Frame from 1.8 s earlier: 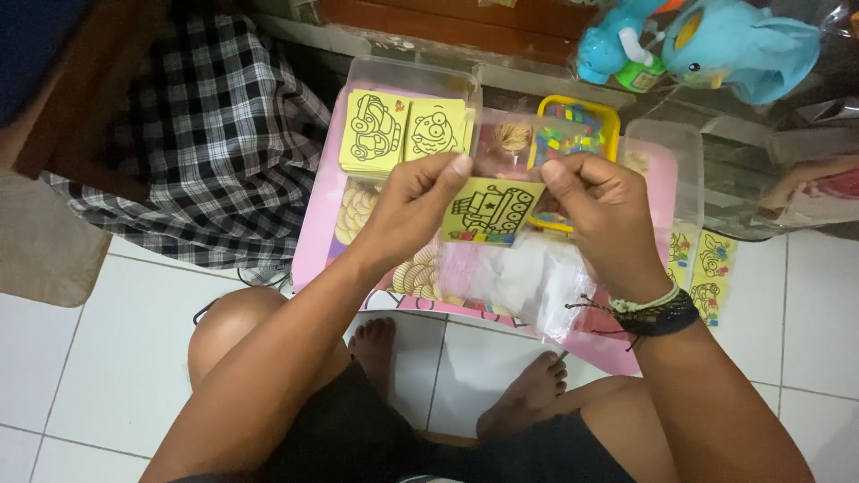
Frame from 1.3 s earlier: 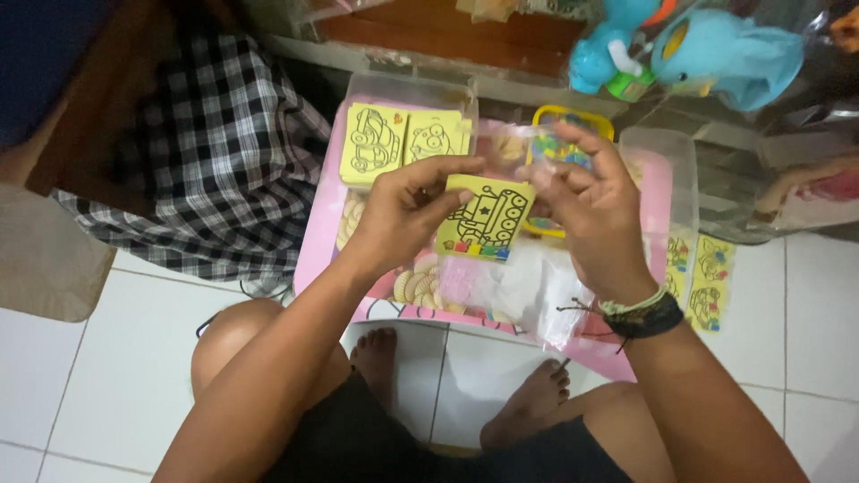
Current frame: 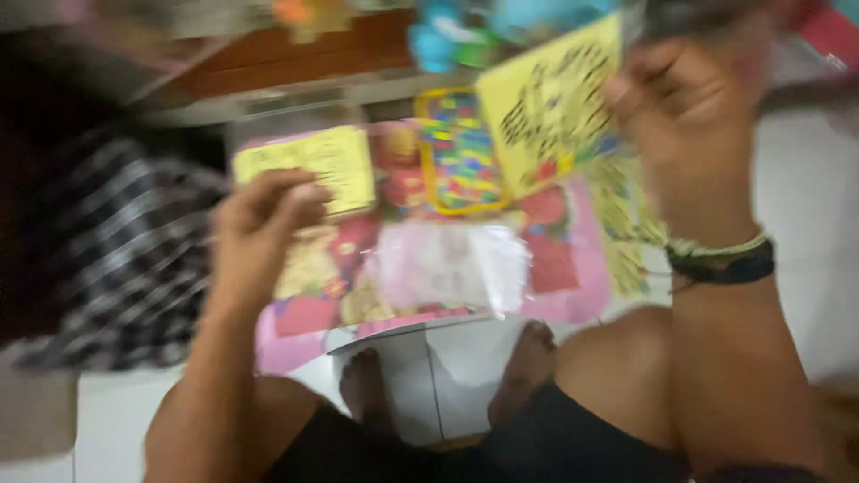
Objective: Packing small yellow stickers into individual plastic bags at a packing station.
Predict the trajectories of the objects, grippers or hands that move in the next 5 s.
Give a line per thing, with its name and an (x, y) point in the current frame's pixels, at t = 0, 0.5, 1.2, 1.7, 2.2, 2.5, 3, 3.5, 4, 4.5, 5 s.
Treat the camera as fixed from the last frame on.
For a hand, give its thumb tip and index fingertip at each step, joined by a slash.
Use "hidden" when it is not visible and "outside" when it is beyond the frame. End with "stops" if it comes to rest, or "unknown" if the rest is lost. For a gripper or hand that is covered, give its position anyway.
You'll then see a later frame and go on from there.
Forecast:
bagged yellow tank sticker: (553, 105) (706, 286) (676, 293) (672, 278) stops
small clear plastic bag: hidden hidden hidden hidden hidden hidden (431, 272) (433, 273) (401, 261) (349, 234) (341, 252)
left hand: (315, 203)/(316, 183) (230, 211)/(232, 190) (518, 343)/(520, 349) (535, 374)/(523, 366) (287, 201)/(285, 198) (324, 205)/(327, 192) (260, 207)/(264, 197) (243, 213)/(246, 198) (277, 232)/(275, 204) (336, 259)/(348, 235) (342, 263)/(346, 252)
right hand: (607, 106)/(613, 89) (734, 290)/(735, 285) (643, 314)/(656, 300) (621, 299)/(635, 281) (635, 265)/(638, 255) (663, 139)/(660, 116) (437, 260)/(438, 237) (439, 242)/(441, 235) (414, 225)/(411, 227) (376, 221)/(377, 202) (352, 266)/(344, 243)

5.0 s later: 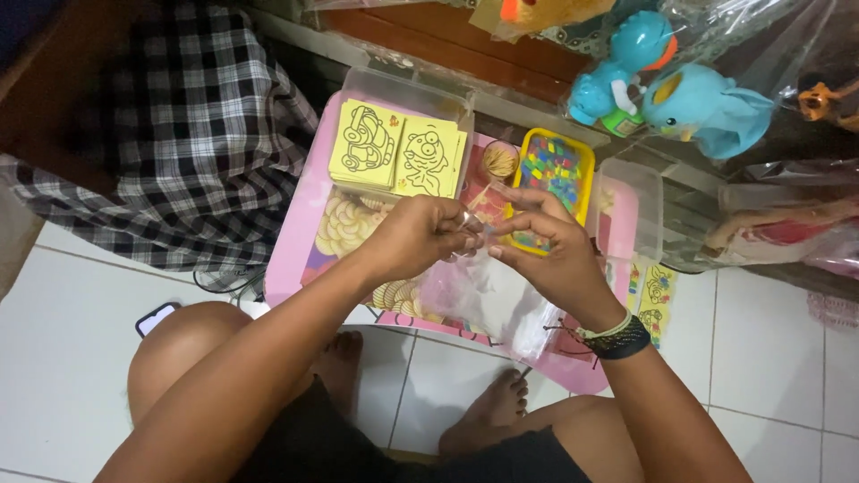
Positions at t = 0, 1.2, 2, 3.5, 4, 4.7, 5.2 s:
yellow fish sticker: (427, 160) (495, 183) (546, 200) (469, 267) (467, 237) (440, 216) (472, 230)
small clear plastic bag: (476, 235) (401, 117) (456, 260) (478, 258) (480, 220) (453, 192) (486, 213)
strip of colored sand packets: hidden hidden hidden hidden hidden (556, 226) (569, 268)
left hand: (468, 245)/(474, 237) (391, 152)/(397, 140) (458, 251)/(468, 240) (482, 247)/(493, 228) (456, 257)/(460, 243) (432, 228)/(437, 219) (452, 240)/(457, 228)
right hand: (486, 253)/(491, 230) (530, 180)/(535, 167) (594, 205)/(603, 207) (513, 256)/(516, 246) (571, 215)/(564, 214) (555, 225)/(554, 216) (581, 272)/(583, 271)

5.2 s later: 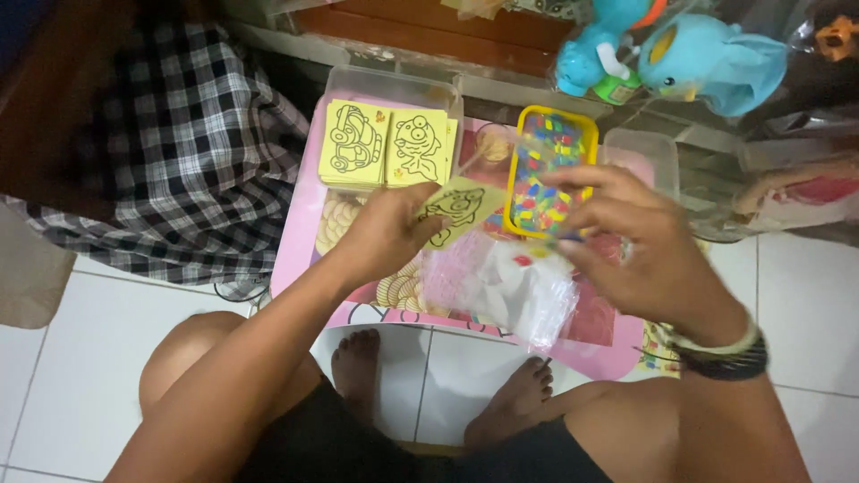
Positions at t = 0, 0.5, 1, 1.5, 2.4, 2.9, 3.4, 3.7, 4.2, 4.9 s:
yellow fish sticker: (456, 211) (459, 218) (470, 226) (474, 215) (371, 130) (366, 126) (445, 181) (467, 201) (469, 213) (467, 206)
small clear plastic bag: (470, 192) (474, 205) (485, 220) (491, 194) (378, 90) (373, 91) (458, 169) (485, 191) (481, 207) (477, 186)
strip of colored sand packets: (553, 239) (557, 190) (502, 217) (471, 221) (368, 136) (364, 136) (438, 182) (461, 205) (466, 219) (465, 211)
wooden toothpick: hidden hidden hidden hidden hidden (509, 138) (576, 135) (542, 170) hidden hidden
left hand: (437, 223)/(442, 211) (442, 235)/(452, 212) (452, 242)/(464, 219) (461, 237)/(473, 220) (370, 154)/(364, 133) (369, 157)/(361, 146) (422, 199)/(423, 187) (446, 217)/(447, 205) (455, 233)/(462, 212) (459, 224)/(466, 209)
right hand: (566, 242)/(568, 241) (573, 176)/(569, 165) (521, 213)/(511, 201) (564, 192)/(599, 137) (493, 141)/(492, 133) (521, 141)/(519, 133) (615, 144)/(621, 135) (571, 173)/(574, 162) (507, 202)/(499, 192) (528, 184)/(519, 157)

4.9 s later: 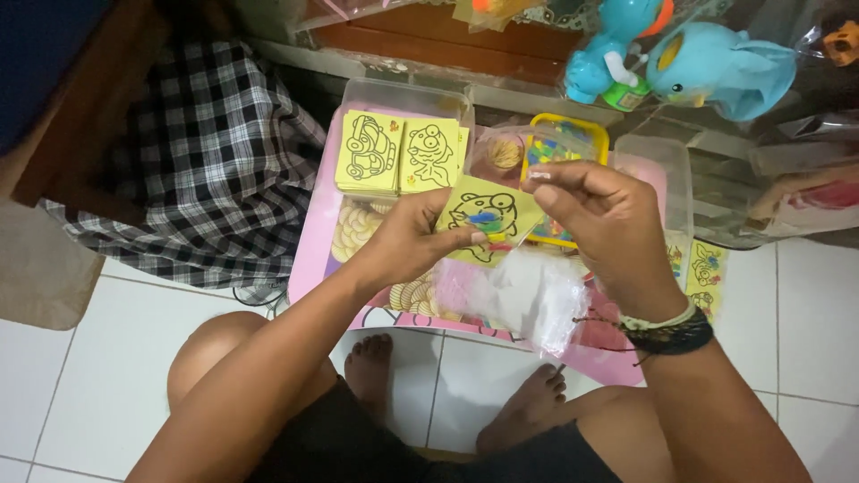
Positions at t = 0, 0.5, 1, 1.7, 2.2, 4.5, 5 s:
yellow fish sticker: (486, 221) (486, 232) (490, 228) (478, 223) (477, 223) (645, 369) (655, 370)
small clear plastic bag: (495, 201) (494, 212) (497, 201) (483, 199) (477, 220) (645, 369) (655, 370)
strip of colored sand packets: (483, 225) (470, 251) (473, 254) (463, 253) (461, 242) (649, 388) (649, 388)
left hand: (477, 239)/(484, 224) (474, 212)/(486, 205) (470, 208)/(446, 115) (460, 203)/(471, 175) (461, 210)/(473, 190) unknown
right hand: (547, 200)/(538, 174) (520, 187)/(521, 187) (551, 175)/(541, 189) (518, 209)/(534, 164) (520, 211)/(523, 190) (621, 349)/(624, 350) (623, 360)/(637, 356)

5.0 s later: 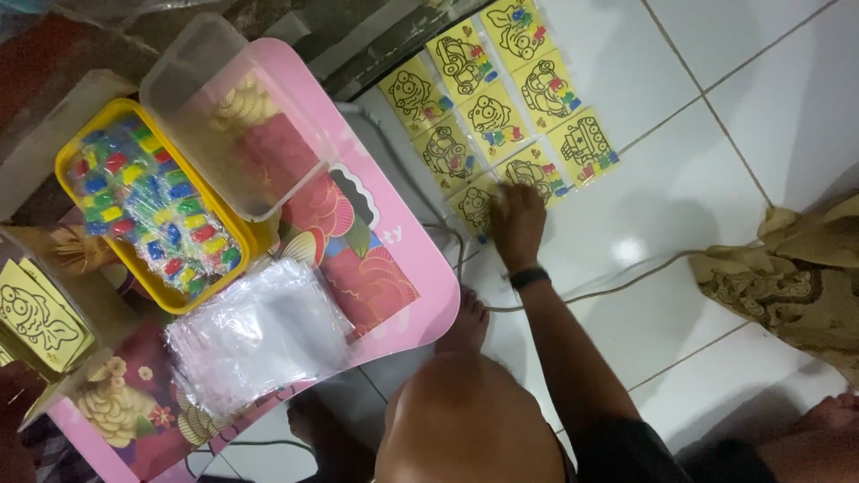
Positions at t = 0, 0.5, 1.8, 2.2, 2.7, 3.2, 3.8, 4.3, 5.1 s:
small clear plastic bag: hidden hidden (250, 322) (218, 336) (44, 408) (103, 382) (59, 332) (24, 366) (41, 442)
right hand: (492, 203)/(499, 188) (476, 224)/(483, 203) (247, 302)/(232, 274) (211, 302)/(211, 299) (98, 381)/(101, 369) (90, 358)/(84, 347) (62, 295)/(60, 296) (32, 339)/(33, 342) (42, 444)/(12, 435)

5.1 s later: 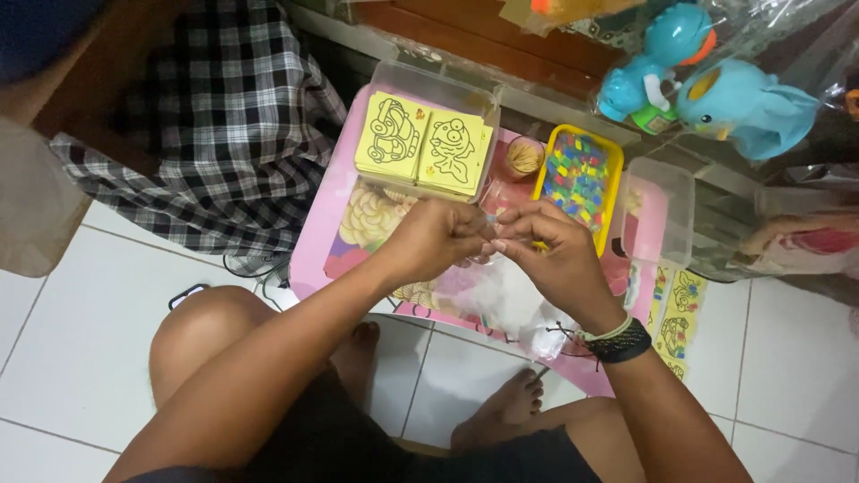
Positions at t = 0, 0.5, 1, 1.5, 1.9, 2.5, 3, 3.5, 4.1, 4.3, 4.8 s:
yellow car sticker: (392, 134) (392, 134) (359, 151) (452, 155) (627, 147) (627, 200) (636, 214) (664, 222) (669, 227) (662, 236) (621, 232)
small clear plastic bag: (486, 241) (341, 63) (375, 66) (401, 79) (455, 243) (447, 268) (461, 267) (472, 267) (484, 272) (489, 276) (481, 278)
left hand: (483, 243)/(492, 233) (344, 100)/(344, 90) (360, 106)/(360, 91) (388, 116)/(385, 108) (456, 225)/(464, 219) (475, 243)/(481, 235) (466, 243)/(477, 238) (474, 246)/(481, 248) (480, 216)/(493, 238) (481, 215)/(499, 232) (497, 265)/(501, 252)
right hand: (493, 245)/(499, 228) (451, 158)/(463, 131) (424, 150)/(444, 124) (563, 157)/(563, 152) (619, 181)/(638, 180) (592, 195)/(593, 191) (587, 198)/(578, 194) (587, 203)/(577, 201) (591, 200)/(578, 197) (583, 206)/(568, 205) (570, 212)/(564, 197)

